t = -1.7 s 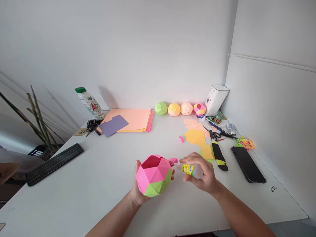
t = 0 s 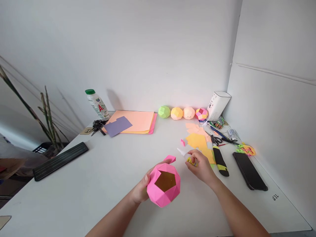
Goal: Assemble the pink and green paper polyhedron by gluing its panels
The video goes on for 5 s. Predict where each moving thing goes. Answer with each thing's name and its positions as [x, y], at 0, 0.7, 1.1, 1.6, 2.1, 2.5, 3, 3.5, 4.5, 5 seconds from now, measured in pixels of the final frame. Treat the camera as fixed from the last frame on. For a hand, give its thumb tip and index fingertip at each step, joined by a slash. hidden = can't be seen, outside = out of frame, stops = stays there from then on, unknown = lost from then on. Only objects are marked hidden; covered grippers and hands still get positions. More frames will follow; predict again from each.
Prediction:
pink and green paper polyhedron: [163, 185] [167, 195] [167, 197] [167, 198] [168, 181] [169, 176] stops
small pink paper panel: [170, 159] [173, 169] [175, 170] [176, 171] [188, 157] [181, 169] [179, 169] [177, 177] stops
left hand: [148, 172]/[171, 161] [156, 185]/[178, 169] [157, 188]/[179, 171] [158, 189]/[179, 172] [161, 173]/[173, 167] [165, 168]/[171, 163] [165, 171]/[166, 158] [164, 179]/[164, 156] [167, 181]/[166, 156] [166, 180]/[166, 156]
right hand: [187, 161]/[195, 164] [184, 160]/[183, 163] [177, 164]/[178, 173] [177, 167]/[177, 173] [188, 157]/[188, 161] [182, 167]/[184, 172] [180, 167]/[181, 172] [179, 176]/[181, 179] stops

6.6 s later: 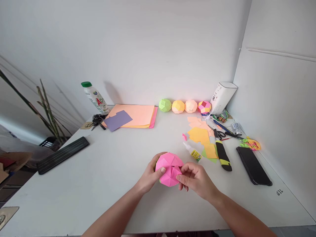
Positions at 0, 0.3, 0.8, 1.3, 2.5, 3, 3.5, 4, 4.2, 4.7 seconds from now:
left hand: [166, 166]/[169, 155] [167, 167]/[168, 154] [167, 168]/[168, 154] [166, 168]/[167, 153] [167, 171]/[166, 153] [166, 172]/[165, 153] [167, 172]/[167, 154] [168, 171]/[168, 154] [168, 172]/[168, 154] [170, 175]/[168, 152]
right hand: [176, 175]/[180, 178] [177, 174]/[179, 178] [180, 171]/[181, 182] [179, 171]/[180, 179] [180, 171]/[181, 178] [180, 171]/[182, 179] [180, 172]/[181, 179] [179, 172]/[180, 180] [179, 172]/[181, 181] [180, 168]/[182, 177]

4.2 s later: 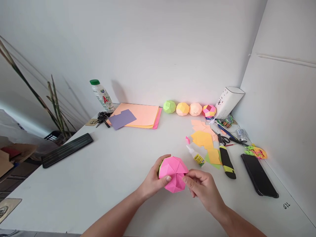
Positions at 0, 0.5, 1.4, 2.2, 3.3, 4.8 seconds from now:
left hand: [172, 176]/[171, 157] [173, 179]/[171, 155] [180, 198]/[177, 160] [182, 202]/[185, 170] [181, 198]/[182, 167] [181, 201]/[184, 170]

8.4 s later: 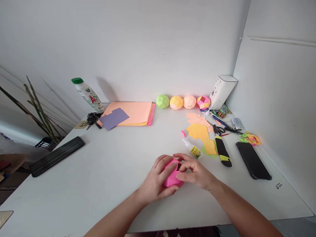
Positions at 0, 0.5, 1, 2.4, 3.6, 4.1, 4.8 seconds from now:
pink and green paper polyhedron: [172, 173] [173, 173] [173, 174] [172, 174] [169, 170] [169, 165] [170, 165]
small pink paper panel: [177, 176] [177, 176] [177, 177] [177, 175] hidden [175, 169] [173, 167]
left hand: [178, 188]/[180, 163] [178, 188]/[180, 163] [178, 191]/[181, 165] [174, 180]/[179, 162] [170, 178]/[181, 174] [169, 174]/[174, 158] [174, 176]/[172, 155]
right hand: [176, 176]/[178, 178] [175, 177]/[180, 180] [175, 177]/[180, 181] [176, 169]/[176, 177] [174, 178]/[175, 176] [177, 168]/[177, 172] [175, 170]/[175, 172]

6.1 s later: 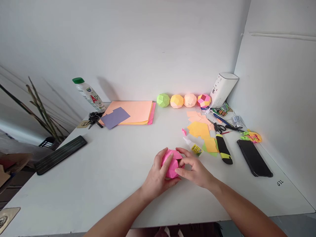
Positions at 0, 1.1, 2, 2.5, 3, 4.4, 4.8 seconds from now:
small pink paper panel: [174, 167] [175, 173] [177, 171] [179, 168] [181, 166] [178, 165] [178, 164]
left hand: [178, 176]/[173, 154] [178, 183]/[176, 155] [178, 184]/[177, 158] [180, 187]/[172, 153] [180, 182]/[172, 151] [179, 176]/[174, 154] [179, 176]/[174, 153]
right hand: [175, 170]/[178, 173] [174, 173]/[177, 177] [175, 168]/[175, 173] [176, 166]/[178, 172] [179, 160]/[179, 170] [171, 172]/[174, 171] [175, 166]/[179, 173]

